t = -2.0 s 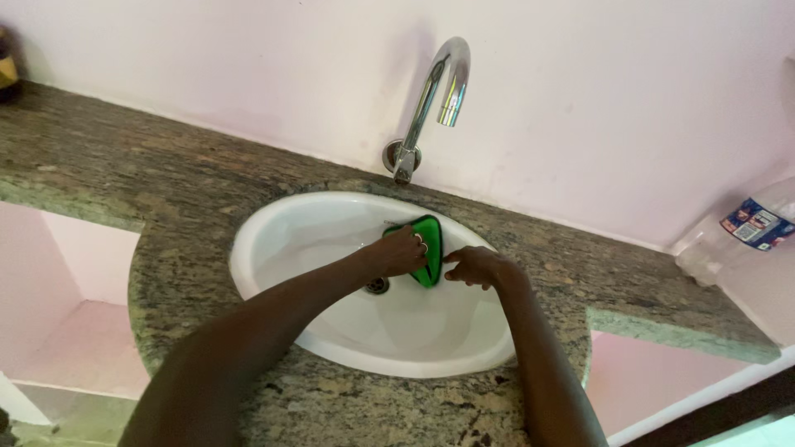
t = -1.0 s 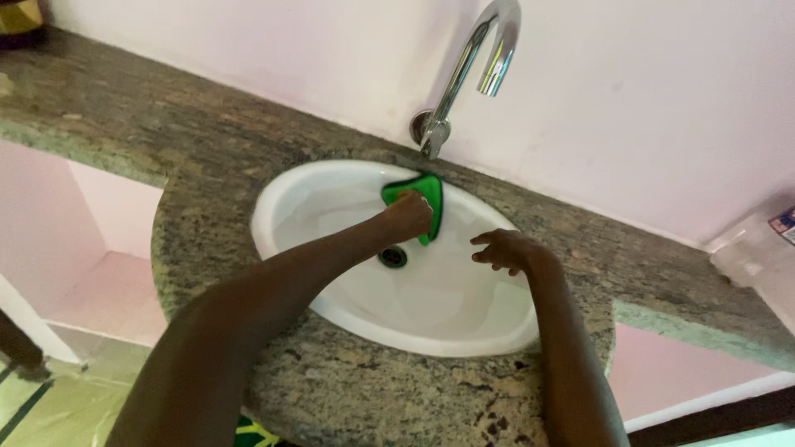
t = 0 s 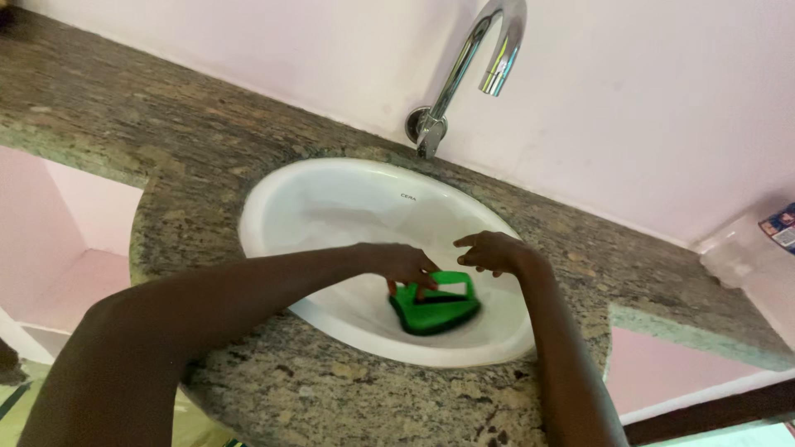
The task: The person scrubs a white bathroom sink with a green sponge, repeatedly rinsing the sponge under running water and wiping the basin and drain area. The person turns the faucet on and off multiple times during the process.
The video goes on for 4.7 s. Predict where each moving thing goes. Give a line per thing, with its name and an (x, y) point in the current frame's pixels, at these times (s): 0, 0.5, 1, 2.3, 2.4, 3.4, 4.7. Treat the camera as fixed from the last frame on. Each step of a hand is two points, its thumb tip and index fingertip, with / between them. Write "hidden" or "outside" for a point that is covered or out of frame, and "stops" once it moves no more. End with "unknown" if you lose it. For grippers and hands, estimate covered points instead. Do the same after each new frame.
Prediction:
green scrub sponge with handle: (435, 305) (385, 256) (438, 311) (420, 302) (381, 299) (426, 270) (416, 260)
left hand: (433, 290)/(432, 283) (392, 241)/(387, 240) (429, 299)/(443, 290) (381, 254)/(381, 246) (361, 223)/(362, 218) (372, 227)/(373, 225) (355, 210)/(359, 203)
right hand: (461, 261)/(457, 244) (461, 265)/(458, 246) (467, 265)/(464, 245) (411, 276)/(426, 261) (389, 294)/(380, 252) (436, 271)/(440, 259) (431, 259)/(436, 248)

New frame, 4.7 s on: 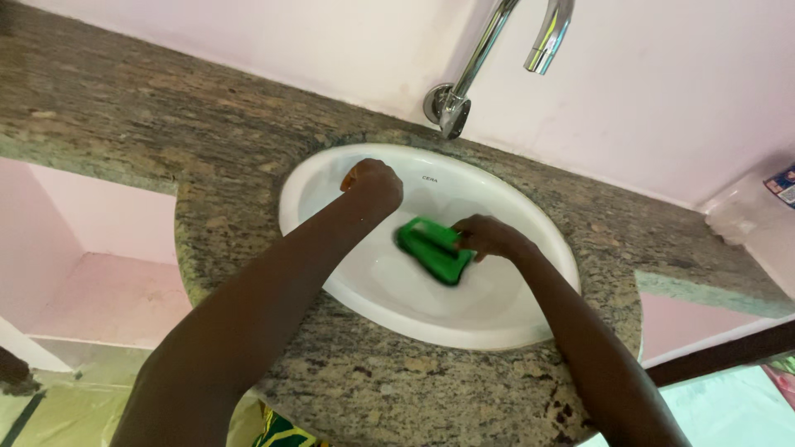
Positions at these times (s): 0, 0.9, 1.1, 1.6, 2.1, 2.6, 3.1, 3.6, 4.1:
green scrub sponge with handle: (435, 250) (408, 246) (376, 279) (448, 294) (493, 287) (467, 196) (385, 283) (415, 253) (456, 251)
right hand: (451, 248)/(451, 235) (420, 242)/(417, 227) (407, 259)/(388, 246) (469, 275)/(456, 269) (490, 266)/(494, 266) (477, 220)/(473, 215) (418, 265)/(409, 256) (421, 252)/(428, 249) (467, 248)/(473, 243)

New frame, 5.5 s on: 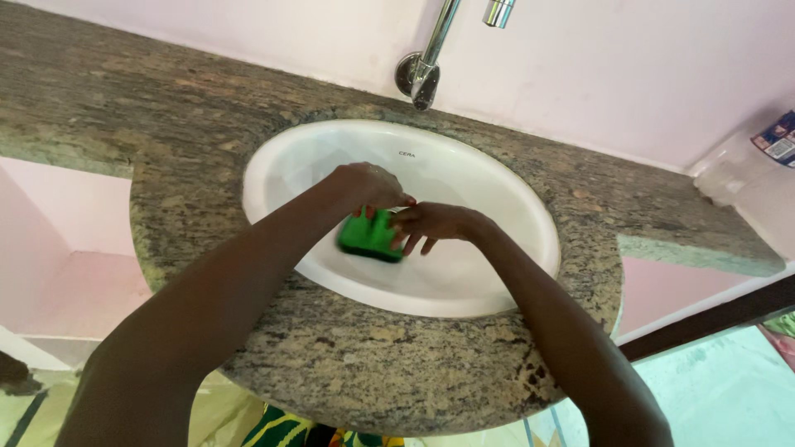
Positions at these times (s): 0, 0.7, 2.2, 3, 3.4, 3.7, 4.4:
green scrub sponge with handle: (371, 235) (401, 226) (414, 246) (428, 241) (436, 201) (392, 197) (351, 229)
chrome faucet handle: (424, 87) (424, 87) (424, 87) (424, 87) (424, 87) (424, 87) (438, 22)
left hand: (408, 201)/(378, 209) (398, 221)/(420, 209) (404, 236)/(426, 220) (437, 230)/(441, 207) (408, 169)/(425, 160) (433, 126)/(447, 123) (449, 24)/outside
right hand: (400, 224)/(392, 223) (462, 225)/(456, 216) (452, 222)/(444, 213) (443, 238)/(458, 232) (449, 186)/(449, 196) (422, 194)/(421, 214) (380, 232)/(387, 243)

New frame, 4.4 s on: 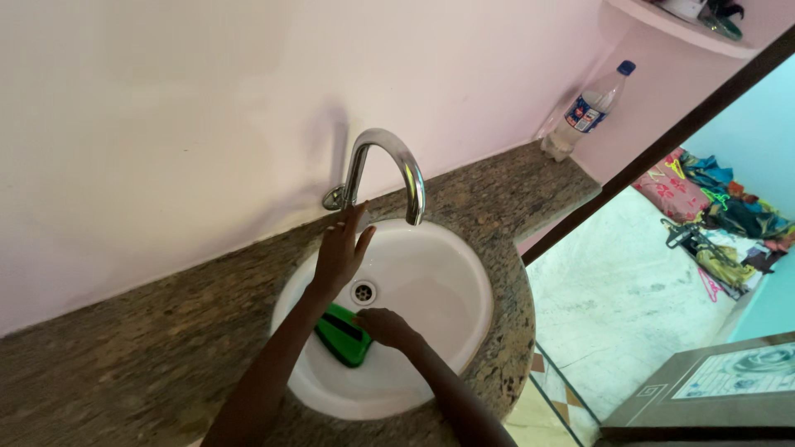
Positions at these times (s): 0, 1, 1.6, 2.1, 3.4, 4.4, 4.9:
green scrub sponge with handle: (343, 334) (350, 333) (350, 333) (350, 333) (407, 306) (347, 330) (434, 307)
left hand: (370, 229)/(362, 203) (371, 246)/(375, 223) (401, 250)/(403, 230) (394, 269)/(411, 254) (384, 254)/(377, 217) (388, 284)/(395, 266) (387, 283)/(395, 269)
right hand: (361, 322)/(366, 323) (389, 240)/(380, 231) (431, 246)/(413, 227) (382, 276)/(390, 266) (412, 306)/(423, 299) (361, 319)/(366, 318) (430, 311)/(439, 305)

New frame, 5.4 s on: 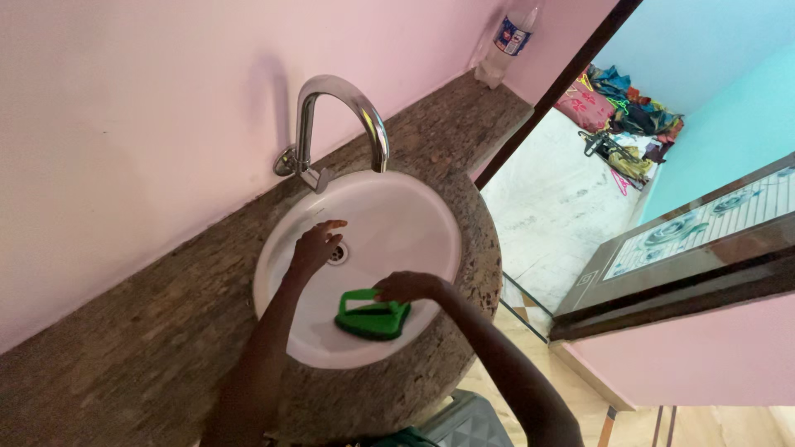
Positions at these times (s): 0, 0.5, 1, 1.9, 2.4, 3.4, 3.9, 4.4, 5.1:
green scrub sponge with handle: (373, 314) (377, 195) (379, 236) (322, 304) (378, 241) (323, 305) (390, 244) (325, 324) (339, 311)
left hand: (343, 232)/(346, 220) (335, 238)/(337, 228) (331, 237)/(329, 226) (328, 232)/(331, 224) (330, 239)/(331, 228) (333, 241)/(334, 234) (332, 247)/(333, 241) (331, 249)/(331, 243) (332, 254)/(330, 251)
right hand: (374, 299)/(376, 290) (387, 216)/(377, 203) (384, 236)/(384, 222) (332, 291)/(341, 289) (385, 243)/(390, 230) (340, 295)/(331, 280) (391, 244)/(394, 237) (332, 313)/(337, 315) (351, 299)/(346, 287)

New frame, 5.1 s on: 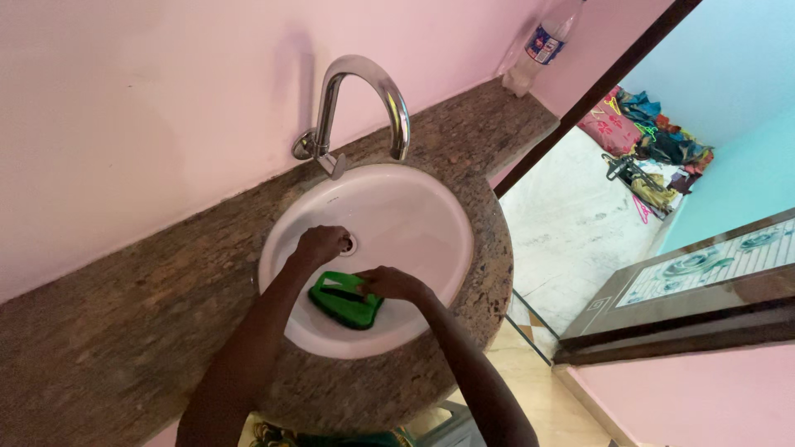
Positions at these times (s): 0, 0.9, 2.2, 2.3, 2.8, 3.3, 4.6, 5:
green scrub sponge with handle: (345, 299) (330, 296) (409, 252) (418, 213) (409, 245) (371, 262) (333, 297) (394, 241)
left hand: (345, 243)/(344, 240) (337, 222)/(337, 208) (341, 227)/(340, 213) (341, 227)/(341, 215) (342, 229)/(340, 217) (342, 232)/(341, 221) (346, 223)/(348, 213) (344, 226)/(346, 215)
right hand: (359, 289)/(354, 277) (342, 289)/(341, 274) (415, 241)/(421, 244) (415, 227)/(417, 210) (407, 243)/(413, 240) (380, 256)/(381, 245) (347, 283)/(342, 271) (398, 237)/(402, 235)

